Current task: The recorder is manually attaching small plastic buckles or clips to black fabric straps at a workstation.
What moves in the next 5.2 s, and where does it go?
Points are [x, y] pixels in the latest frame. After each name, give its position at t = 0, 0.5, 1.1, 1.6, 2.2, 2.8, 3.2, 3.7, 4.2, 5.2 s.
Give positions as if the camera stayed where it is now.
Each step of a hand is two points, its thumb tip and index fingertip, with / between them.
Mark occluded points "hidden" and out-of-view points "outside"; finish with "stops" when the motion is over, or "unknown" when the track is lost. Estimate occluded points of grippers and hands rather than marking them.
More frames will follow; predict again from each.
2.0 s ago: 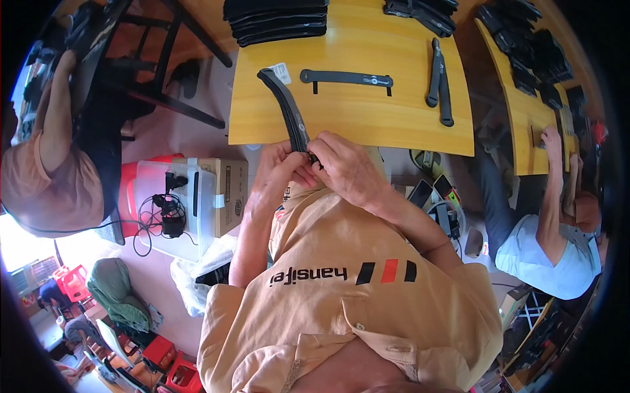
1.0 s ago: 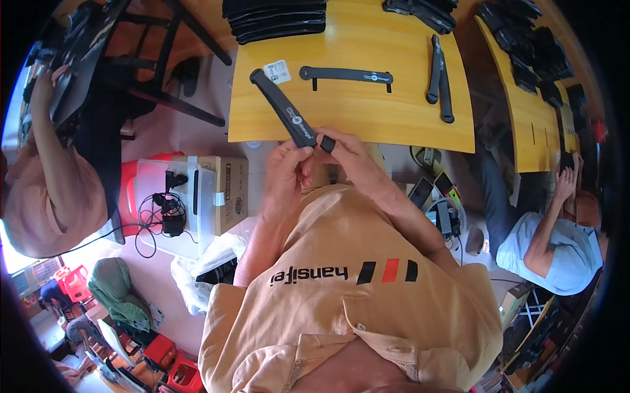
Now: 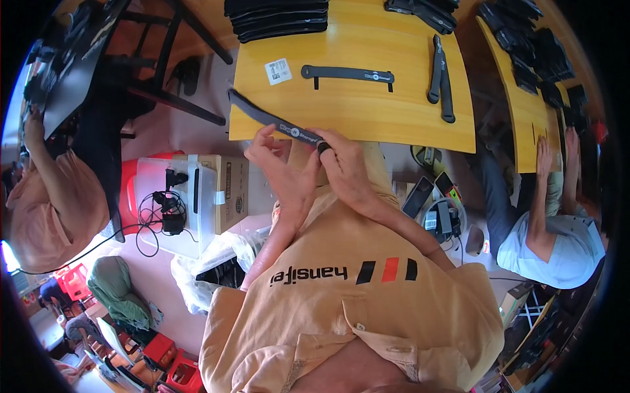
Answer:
bundle of black straps: [275, 122] [281, 124] [284, 119] [300, 137] [310, 134] [309, 159] [305, 166] [317, 168] [321, 171] [309, 167]
left hand: [307, 143]/[278, 131] [306, 146]/[295, 133] [304, 145]/[292, 135] [300, 144]/[300, 125] [309, 138]/[309, 125] [302, 159]/[295, 161] [298, 166]/[295, 170] [309, 171]/[310, 173] [313, 174]/[312, 173] [306, 168]/[304, 170]
right hand: [323, 148]/[312, 132] [325, 151]/[307, 127] [319, 154]/[304, 124] [330, 148]/[304, 127] [331, 147]/[315, 124] [320, 170]/[309, 152] [317, 175]/[305, 160] [324, 176]/[315, 163] [330, 175]/[320, 164] [321, 174]/[311, 161]

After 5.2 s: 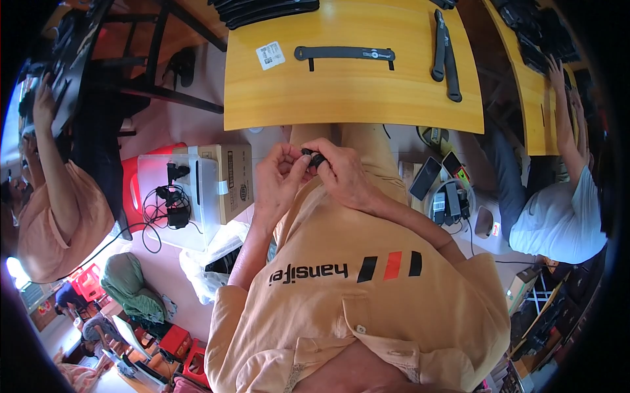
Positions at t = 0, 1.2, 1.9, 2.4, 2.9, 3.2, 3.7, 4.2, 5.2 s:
bundle of black straps: [308, 154] [304, 165] [309, 161] [307, 157] [306, 159] [308, 160] [311, 161] [311, 159] [314, 166]
left hand: [304, 155]/[303, 157] [297, 158]/[299, 159] [302, 151]/[305, 153] [301, 159]/[300, 156] [301, 160]/[296, 163] [302, 162]/[295, 167] [301, 155]/[303, 163] [301, 158]/[304, 164] [307, 165]/[307, 168]
right hand: [321, 161]/[310, 147] [312, 171]/[303, 152] [321, 162]/[307, 146] [318, 165]/[306, 147] [317, 170]/[305, 149] [315, 174]/[304, 153] [313, 166]/[309, 150] [315, 167]/[311, 152] [317, 170]/[317, 158]

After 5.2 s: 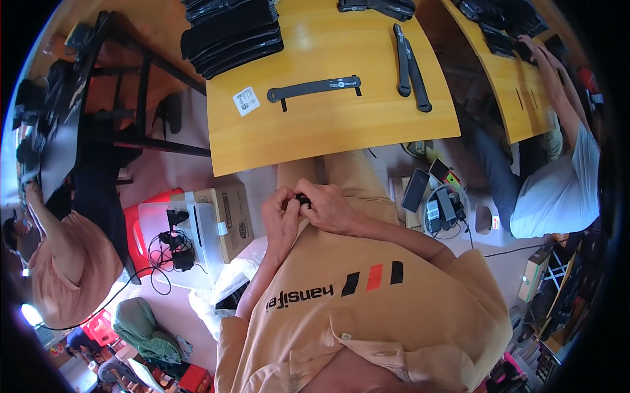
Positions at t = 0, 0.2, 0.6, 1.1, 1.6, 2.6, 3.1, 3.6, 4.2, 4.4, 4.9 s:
bundle of black straps: [300, 198] [304, 195] [297, 195] [298, 194] [267, 177] [258, 137] [273, 135] [260, 132] [265, 137] [266, 143] [275, 146]
left hand: [294, 199]/[294, 202] [293, 195]/[294, 199] [289, 194]/[291, 200] [292, 186]/[294, 194] [307, 212]/[299, 197] [283, 150]/[296, 159] [291, 153]/[298, 169] [282, 157]/[287, 168] [272, 160]/[279, 185] [274, 172]/[275, 200] [278, 184]/[280, 210]
right hand: [303, 203]/[301, 192] [303, 199]/[299, 189] [299, 199]/[296, 186] [302, 195]/[297, 185] [317, 160]/[306, 152] [316, 170]/[302, 163] [307, 163]/[302, 155] [293, 165]/[290, 156] [302, 165]/[289, 160] [297, 174]/[289, 170] [300, 191]/[298, 201]

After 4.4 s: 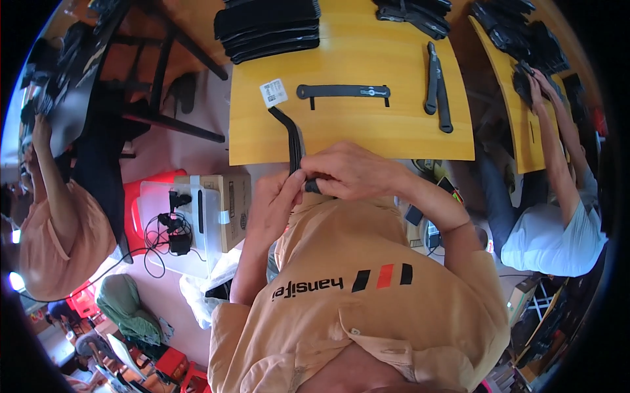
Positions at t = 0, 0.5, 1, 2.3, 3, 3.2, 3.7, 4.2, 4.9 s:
bundle of black straps: [293, 140] [305, 146] [313, 129] [250, 117] [262, 110] stops
black strap with white logo: hidden hidden hidden [426, 75] [382, 161] [374, 142] [344, 109] [346, 102] [346, 99]
left hand: [299, 171]/[295, 199] [306, 185]/[301, 211] [309, 164]/[310, 195] [253, 144]/[269, 151] [369, 160]/[357, 122] [362, 164]/[360, 152] [303, 108]/[303, 110] [299, 104]/[297, 103] [299, 100]/[297, 100]
right hand: [323, 177]/[315, 172] [327, 195]/[324, 205] [325, 170]/[333, 183] [477, 100]/[473, 115] [423, 156]/[403, 147] [418, 139]/[407, 124] [397, 112]/[392, 105] [396, 108]/[388, 97] [394, 105]/[393, 96]

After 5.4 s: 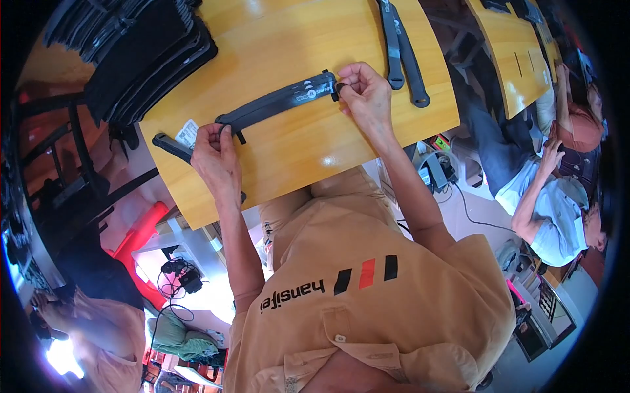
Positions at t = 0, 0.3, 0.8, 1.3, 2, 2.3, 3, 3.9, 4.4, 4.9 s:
left hand: [226, 128]/[222, 131] [225, 127]/[221, 130] [225, 127]/[221, 130] [225, 126]/[221, 129] [224, 122]/[218, 126] [223, 120]/[212, 123] [318, 124]/[307, 94] [283, 135]/[246, 110] [273, 134]/[232, 114] [212, 185]/[194, 189]
right hand: [344, 86]/[340, 75] [343, 86]/[341, 75] [342, 85]/[340, 75] [341, 85]/[340, 77] [337, 84]/[339, 77] [337, 81]/[338, 77] [341, 108]/[326, 85] [358, 94]/[345, 79] [346, 99]/[340, 78] [333, 153]/[318, 148]

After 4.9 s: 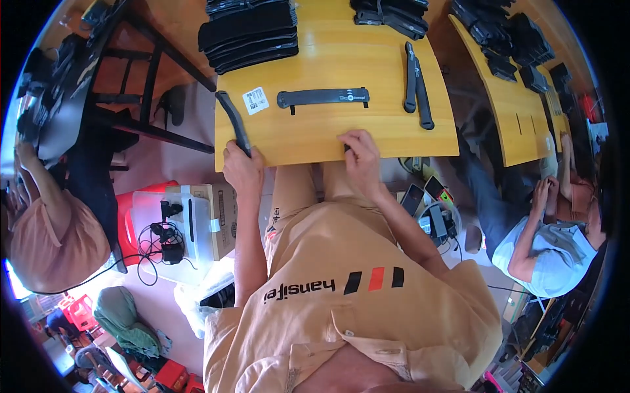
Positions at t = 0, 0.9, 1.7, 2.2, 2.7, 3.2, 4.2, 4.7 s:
bundle of black straps: [236, 123] [275, 135] [280, 138] [288, 141] [309, 151] [342, 185] [243, 130] [243, 130]
black strap with white logo: hidden hidden hidden hidden hidden [352, 192] [418, 111] [368, 174]
left hand: [252, 145]/[235, 143] [293, 157]/[305, 151] [300, 159]/[310, 153] [310, 170]/[313, 183] [313, 191]/[311, 206] [317, 212]/[316, 227] [251, 160]/[271, 181] [345, 165]/[345, 142]
right hand: [355, 147]/[345, 137] [324, 176]/[310, 162] [330, 168]/[316, 164] [327, 166]/[318, 162] [330, 196]/[326, 189] [376, 158]/[370, 180] [468, 128]/[462, 125] [389, 169]/[373, 161]

